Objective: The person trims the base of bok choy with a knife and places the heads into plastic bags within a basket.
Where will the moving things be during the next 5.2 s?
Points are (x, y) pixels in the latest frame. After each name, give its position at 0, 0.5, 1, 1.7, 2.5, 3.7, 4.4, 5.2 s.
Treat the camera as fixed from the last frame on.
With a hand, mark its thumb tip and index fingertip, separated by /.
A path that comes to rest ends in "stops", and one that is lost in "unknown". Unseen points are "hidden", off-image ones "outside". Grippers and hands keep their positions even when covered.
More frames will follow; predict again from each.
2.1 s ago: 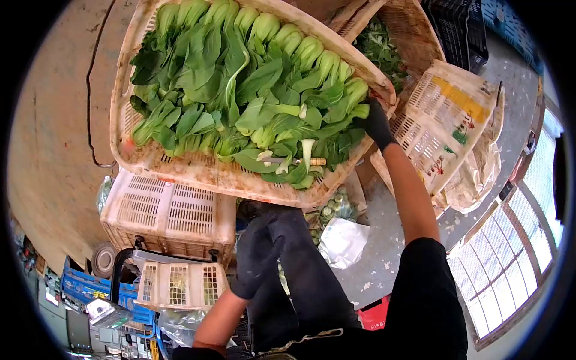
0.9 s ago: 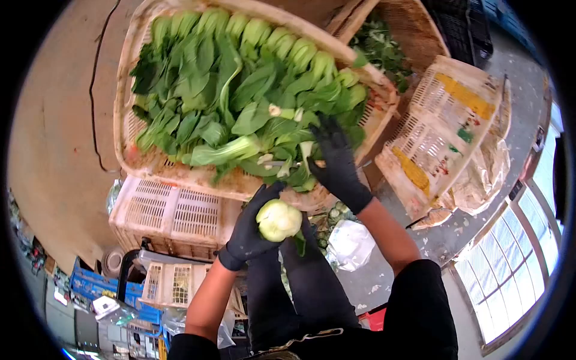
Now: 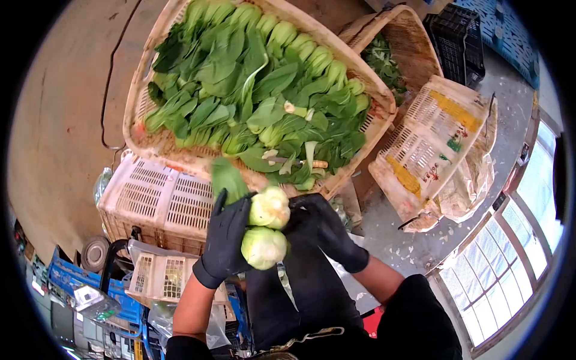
bok choy head: (264, 247) (269, 231) (329, 282) (230, 229) (217, 249) outside (160, 307) (161, 305)
bok choy head: (268, 208) (297, 202) (361, 244) (261, 200) (247, 222) outside (171, 313) (172, 313)
bok choy head: (353, 89) (368, 96) (351, 204) (284, 183) (272, 198) hidden hidden hidden
bok choy head: (336, 73) (336, 73) (336, 73) (342, 79) (316, 56) outside (185, 311) (187, 315)
left hand: (273, 256)/(257, 202) (279, 203)/(294, 190) (329, 230)/(332, 192) (252, 184)/(266, 180) (233, 205)/(250, 199) outside/(178, 357) (192, 315)/(168, 307) (194, 313)/(173, 308)
right hand: (302, 217)/(296, 194) (366, 92)/(376, 92) (356, 209)/(332, 179) (341, 76)/(345, 74) (306, 60)/(313, 55) outside/(194, 349) (191, 305)/(189, 295) (210, 333)/(190, 330)

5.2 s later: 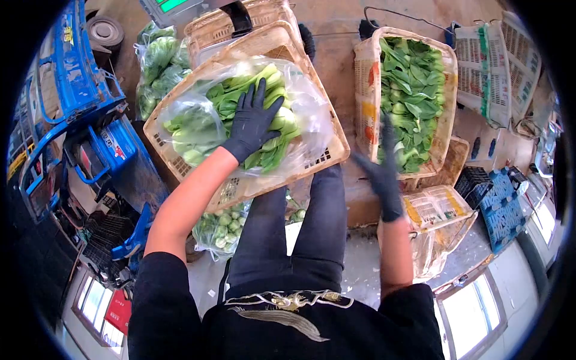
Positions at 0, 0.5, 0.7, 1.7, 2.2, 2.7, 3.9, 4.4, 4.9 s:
knife with wooden handle: (392, 145) (392, 145) (392, 145) (392, 145) hidden hidden (432, 168) (432, 150) (437, 161)
clear plastic bag of bok choy: (241, 117) (202, 143) (223, 140) (365, 97) stops
bok choy head: hidden hidden hidden (434, 111) (469, 113) (454, 105) (441, 125) (448, 131) (445, 130)
left hand: (278, 133)/(281, 100) (250, 131)/(242, 102) (158, 200)/(157, 175) (433, 99)/(433, 91) (468, 111)/(471, 100) (454, 110)/(453, 99) (444, 136)/(439, 118) (449, 146)/(447, 124) (449, 144)/(442, 125)
right hand: (354, 153)/(381, 121) (308, 157)/(299, 114) (328, 146)/(316, 113) (440, 108)/(438, 110) (468, 120)/(470, 118) (454, 118)/(453, 109) (432, 181)/(434, 177) (446, 161)/(449, 158) (438, 156)/(439, 150)

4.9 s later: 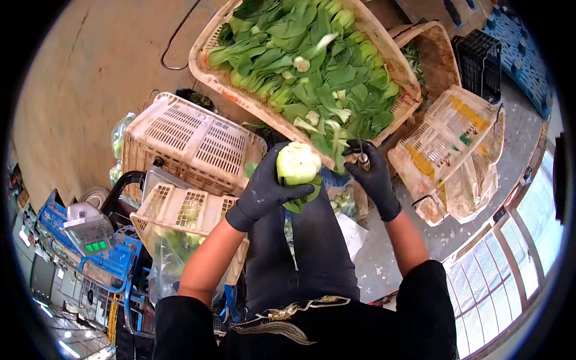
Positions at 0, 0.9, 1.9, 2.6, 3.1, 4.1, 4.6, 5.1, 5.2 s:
knife with wooden handle: (362, 157) (316, 121) stops
bok choy head: (298, 165) (300, 116) (334, 64) (264, 71) (289, 93) (244, 105) (221, 126) (231, 132) (229, 122)
bok choy head: hidden (357, 98) (350, 46) (298, 59) (302, 58) (279, 79) (257, 89) (261, 93) (256, 86)
pair of bok choy heads: hidden hidden hidden hidden hidden (333, 8) (368, 11) outside outside
left hand: (310, 191)/(299, 147) (309, 134)/(300, 102) (334, 72)/(327, 26) (289, 83)/(281, 51) (290, 110)/(308, 70) (267, 107)/(283, 88) (254, 109)/(262, 107) (248, 126)/(256, 108) (245, 121)/(252, 102)
right hand: (342, 171)/(350, 147) (350, 93)/(356, 89) (355, 56)/(349, 43) (317, 45)/(326, 30) (312, 69)/(308, 48) (328, 3)/(330, 5) (358, 15)/(383, 9) outside outside

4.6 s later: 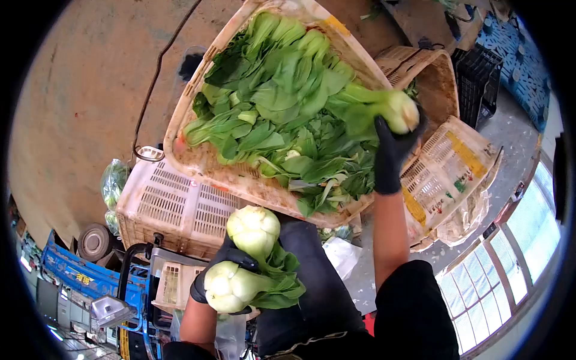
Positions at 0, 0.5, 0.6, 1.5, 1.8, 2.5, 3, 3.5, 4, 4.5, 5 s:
knife with wooden handle: (306, 186) (306, 186) (306, 186) (306, 186) (306, 186) (306, 186) (306, 186) (306, 186) (306, 186) (309, 185) (326, 191)
bok choy head: (231, 286) (242, 291) (240, 290) outside outside outside outside outside outside (281, 335) (285, 346)
bok choy head: (254, 230) (259, 237) (254, 237) outside outside outside outside outside outside (306, 325) (311, 334)
pair of bok choy heads: (387, 108) (322, 72) (310, 58) outside outside outside outside outside outside (310, 345) (315, 354)
left hand: (257, 265)/(263, 251) (256, 282)/(259, 260) (253, 284)/(255, 264) outside outside outside outside outside outside (283, 330)/(282, 334) (292, 343)/(288, 344)
right hand: (374, 116)/(408, 102) (328, 72)/(333, 54) (321, 52)/(319, 43) outside outside outside outside outside (390, 344)/(392, 339) (331, 189)/(333, 184) (336, 198)/(337, 192)

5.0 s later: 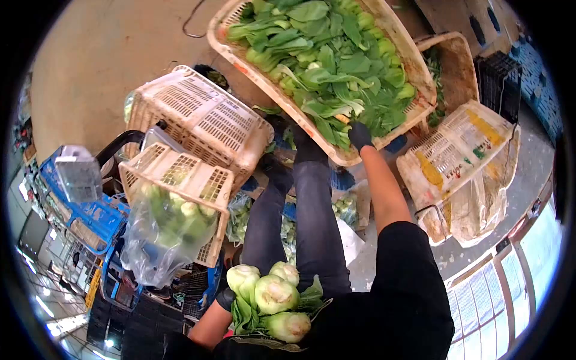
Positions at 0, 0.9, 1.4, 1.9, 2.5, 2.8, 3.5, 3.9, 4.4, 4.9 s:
knife with wooden handle: (340, 118) (346, 293) hidden hidden (457, 344) hidden hidden hidden hidden hidden
clear plastic bag of bok choy: (167, 229) (167, 229) (167, 229) (167, 229) (167, 229) (167, 229) (167, 229) (163, 213) (158, 223) (134, 271)
bok choy head: (243, 281) (242, 330) (218, 336) (209, 341) (199, 348) outside (134, 270) (141, 195) hidden hidden
bok choy head: (284, 274) (299, 303) (316, 333) (315, 343) (293, 347) outside hidden hidden hidden hidden
pair of bok choy heads: (281, 309) (310, 357) (306, 356) outside outside outside (156, 279) (177, 214) (175, 213) hidden
left hand: (254, 279)/(248, 280) (244, 336)/(255, 323) (236, 343)/(262, 325) (220, 352)/(244, 324) outside/(228, 328) outside/(193, 350) (136, 276)/(140, 260) (164, 222)/(143, 197) (181, 223)/(162, 203) (163, 231)/(156, 216)
right hand: (350, 128)/(351, 124) outside outside outside outside/(458, 352) outside (151, 282)/(152, 266) (183, 227)/(188, 215) (171, 269)/(163, 252) (146, 309)/(142, 296)

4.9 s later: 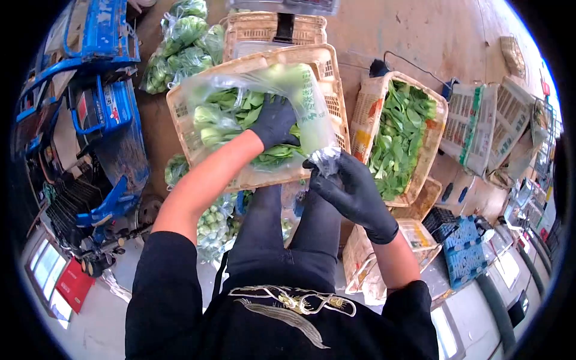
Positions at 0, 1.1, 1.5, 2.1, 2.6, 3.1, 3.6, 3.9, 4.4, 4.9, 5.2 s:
clear plastic bag of bok choy: (261, 115) (259, 115) (297, 113) (318, 111) stops
bok choy head: hidden hidden hidden (391, 85) (416, 137) (433, 129) (413, 167) (406, 166) (399, 161) (403, 106) (454, 136)
bok choy head: hidden hidden hidden (388, 102) (396, 99) (427, 141) (412, 199) (400, 196) (389, 189) (386, 93) (455, 157)
pair of bok choy heads: hidden hidden hidden (430, 106) (430, 106) (430, 106) (430, 106) (429, 105) (432, 106) (473, 142) (481, 176)
left hand: (305, 124)/(306, 107) (317, 143)/(319, 128) (290, 140)/(295, 121) (404, 139)/(397, 123) (415, 143)/(413, 124) (434, 137)/(430, 115) (408, 161)/(399, 142) (402, 163)/(390, 146) (396, 160)/(384, 144) (409, 122)/(399, 101) (456, 146)/(449, 142)
right hand: (314, 188)/(313, 165) (321, 197)/(329, 176) (393, 170)/(398, 144) (388, 88)/(396, 80) (404, 106)/(406, 98) (435, 130)/(432, 119) (438, 124)/(436, 121) (434, 99)/(433, 109) (434, 104)/(435, 107) (472, 147)/(476, 137) (485, 201)/(491, 170)

